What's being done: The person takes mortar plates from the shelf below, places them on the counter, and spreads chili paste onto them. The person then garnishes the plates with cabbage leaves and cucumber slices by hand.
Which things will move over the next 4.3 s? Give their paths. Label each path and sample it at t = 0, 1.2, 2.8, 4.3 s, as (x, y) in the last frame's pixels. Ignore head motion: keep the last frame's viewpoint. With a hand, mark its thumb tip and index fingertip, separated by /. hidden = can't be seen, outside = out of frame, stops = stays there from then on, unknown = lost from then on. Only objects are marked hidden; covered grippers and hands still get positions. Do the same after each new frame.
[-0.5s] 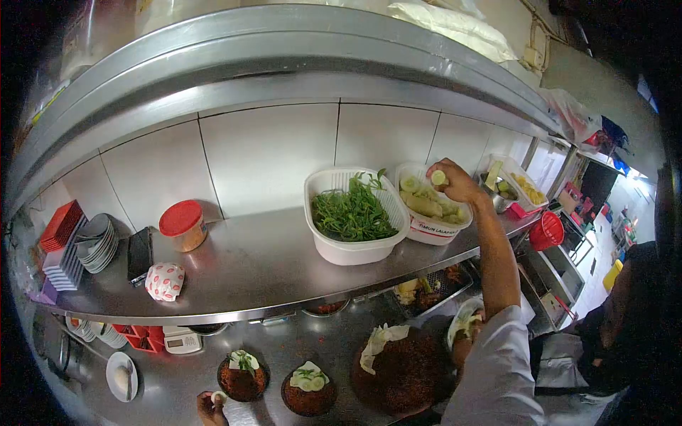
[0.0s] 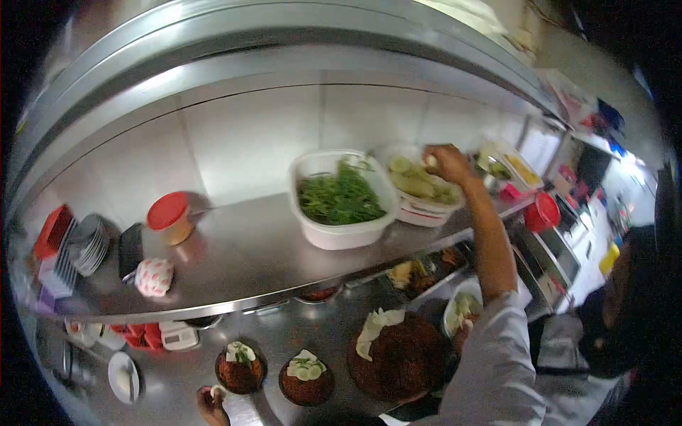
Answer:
cucumber slice: (430, 161) (244, 361) hidden hidden
cucumber slice: (217, 393) (230, 360) hidden hidden
left hand: (214, 392)/(212, 389) (223, 360)/(224, 354) outside (106, 404)/(111, 405)
right hand: (427, 170)/(427, 157) (247, 359)/(240, 355) outside (90, 316)/(91, 302)

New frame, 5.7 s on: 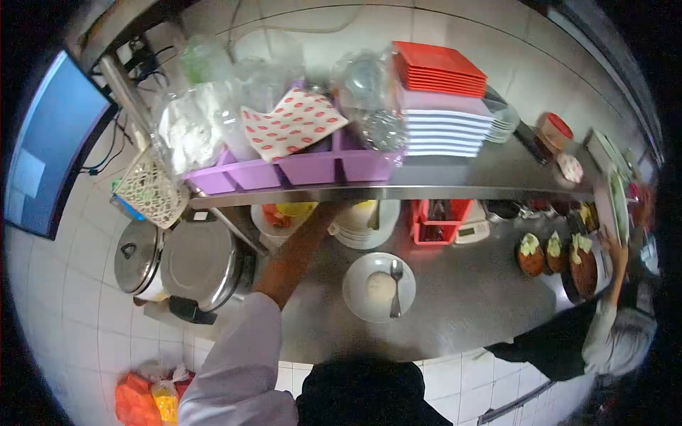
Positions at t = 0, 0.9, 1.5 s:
white plate with rice and cutlery: (379, 286) (380, 286) (393, 294)
yellow rice mold: (363, 203) (294, 209) (294, 209)
left hand: (360, 188)/(355, 179) (344, 233)/(344, 231) (335, 221)/(333, 216)
right hand: (453, 367)/(455, 363) (405, 299)/(413, 293) (414, 308)/(426, 299)

